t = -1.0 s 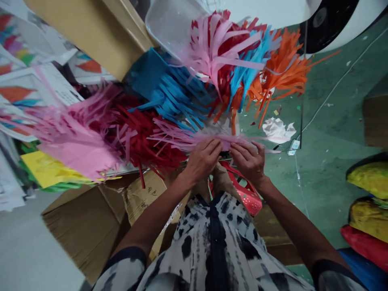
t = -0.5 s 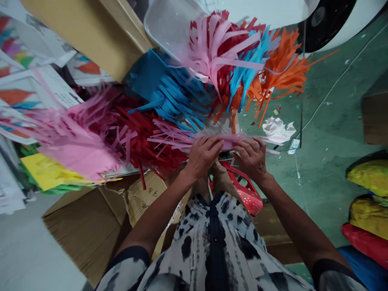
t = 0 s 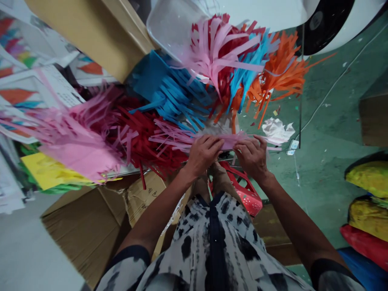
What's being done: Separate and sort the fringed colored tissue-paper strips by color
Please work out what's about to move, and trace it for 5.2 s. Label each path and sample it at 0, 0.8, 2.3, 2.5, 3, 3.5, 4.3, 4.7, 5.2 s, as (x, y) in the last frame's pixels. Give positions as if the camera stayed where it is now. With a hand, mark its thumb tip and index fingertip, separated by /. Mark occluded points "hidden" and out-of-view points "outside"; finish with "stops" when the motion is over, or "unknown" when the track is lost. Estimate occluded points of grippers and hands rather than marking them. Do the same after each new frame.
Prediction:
left hand: (222, 151)/(224, 141) (219, 153)/(223, 147) (216, 151)/(222, 148) (212, 153)/(218, 149) (215, 153)/(217, 152) (219, 147)/(217, 147) (205, 141)/(201, 142) (214, 150)/(218, 146) (218, 149)/(220, 147)
right hand: (235, 149)/(233, 148) (229, 156)/(222, 147) (234, 148)/(234, 140) (225, 159)/(222, 147) (235, 155)/(230, 146) (231, 149)/(226, 147) (234, 143)/(235, 145) (230, 151)/(222, 145) (237, 151)/(232, 145)

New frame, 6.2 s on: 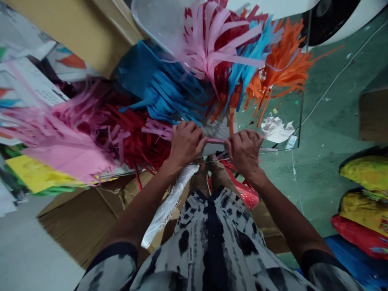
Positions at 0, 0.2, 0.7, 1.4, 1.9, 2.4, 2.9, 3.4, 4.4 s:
pink fringed tissue-paper strip: (207, 140) (208, 139) (204, 140) (193, 144) (201, 180) (206, 197) (159, 157) (98, 120) (42, 118)
left hand: (208, 137)/(202, 138) (213, 140)/(212, 139) (194, 147)/(202, 143) (215, 147)/(214, 148) (218, 166)/(215, 163) (213, 176)/(209, 168) (167, 127)/(173, 130) (78, 78)/(109, 93) (76, 96)/(100, 103)
right hand: (227, 141)/(229, 142) (227, 142)/(222, 140) (236, 149)/(227, 144) (225, 146)/(217, 143) (224, 148)/(214, 147) (205, 162)/(202, 159) (147, 108)/(158, 118) (161, 25)/(165, 26) (53, 84)/(105, 102)

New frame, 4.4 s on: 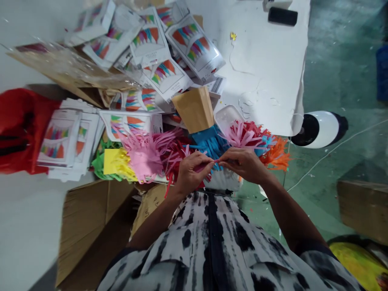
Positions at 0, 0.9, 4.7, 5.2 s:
pink fringed tissue-paper strip: (200, 164) (199, 173) hidden hidden
yellow fringed tissue-paper strip: (117, 162) (117, 162) (122, 164) (135, 161)
stack of yellow fringed tissue paper: (119, 164) (119, 164) (124, 166) (136, 162)
left hand: (215, 164)/(215, 165) (222, 188)/(225, 187) (97, 169)/(97, 165) (119, 169)/(116, 162)
right hand: (219, 165)/(217, 165) (227, 187)/(227, 188) (157, 171)/(160, 171) outside

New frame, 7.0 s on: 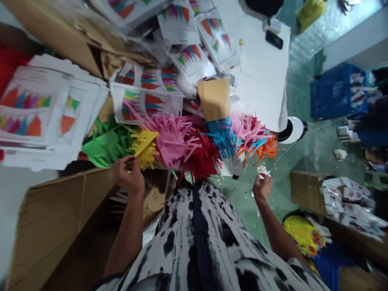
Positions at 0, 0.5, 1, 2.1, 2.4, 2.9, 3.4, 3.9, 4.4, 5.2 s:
yellow fringed tissue-paper strip: (144, 145) (147, 147) (144, 148) (133, 154) (133, 155) (135, 153) stops
stack of yellow fringed tissue paper: (145, 149) (149, 151) (146, 151) (132, 158) (133, 158) (134, 156) (134, 156) (139, 154) (136, 156) (138, 159)
left hand: (138, 158)/(134, 157) (140, 159)/(136, 159) (138, 159)/(138, 159) (127, 162)/(130, 160) (131, 161)/(131, 160) (136, 159)/(135, 160) (133, 156)/(137, 158) (136, 154)/(134, 161) (138, 151)/(135, 158) (126, 156)/(135, 157)
right hand: (257, 173)/(257, 172) (270, 170)/(264, 172) (261, 169)/(259, 171) (138, 149)/(144, 151) (134, 153)/(144, 151) (135, 153)/(140, 154) (142, 147)/(138, 146) (149, 139)/(151, 137) (141, 148)/(140, 148) (143, 137)/(143, 138)

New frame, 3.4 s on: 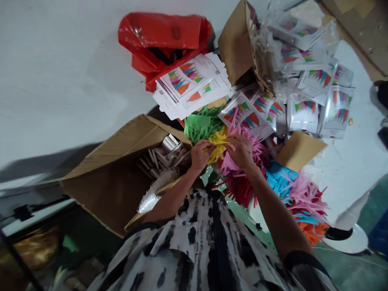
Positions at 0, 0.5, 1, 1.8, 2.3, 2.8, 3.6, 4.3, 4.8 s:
yellow fringed tissue-paper strip: (218, 143) (220, 142) (219, 142) (223, 144) (255, 166) (290, 190) (304, 250) (286, 263) (265, 209)
left hand: (216, 145)/(214, 147) (219, 145)/(211, 148) (224, 145)/(214, 146) (213, 141)/(213, 145) (208, 141)/(207, 146) (213, 149)/(208, 150) (306, 263)/(294, 253) (284, 269)/(268, 261) (260, 224)/(275, 218)
right hand: (226, 144)/(223, 141) (232, 142)/(231, 140) (224, 144)/(221, 142) (241, 141)/(238, 140) unknown

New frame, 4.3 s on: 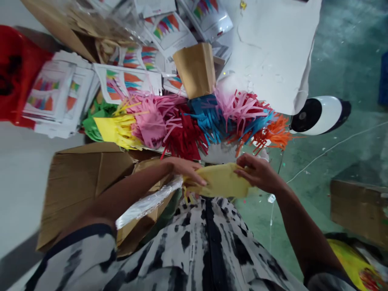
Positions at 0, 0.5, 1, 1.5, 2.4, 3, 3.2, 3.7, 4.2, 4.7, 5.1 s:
yellow fringed tissue-paper strip: (217, 180) (212, 150) (215, 153) (218, 155) (219, 155) (219, 153) (216, 153) stops
left hand: (205, 187)/(204, 191) (212, 165)/(219, 150) (214, 169)/(222, 163) (211, 156)/(210, 157) (214, 154)/(219, 149) (211, 162)/(217, 159) (192, 151)/(193, 149) (217, 161)/(222, 157) (218, 159)/(221, 155) (216, 159)/(219, 156) (212, 156)/(213, 155)
right hand: (234, 170)/(237, 167) (226, 150)/(224, 143) (225, 171)/(221, 160) (227, 162)/(225, 164) (226, 155)/(228, 161) (224, 167)/(221, 160) (225, 163)/(222, 160) (225, 162)/(221, 159) (225, 159)/(222, 156) (225, 157)/(222, 157) (226, 156)/(225, 157)

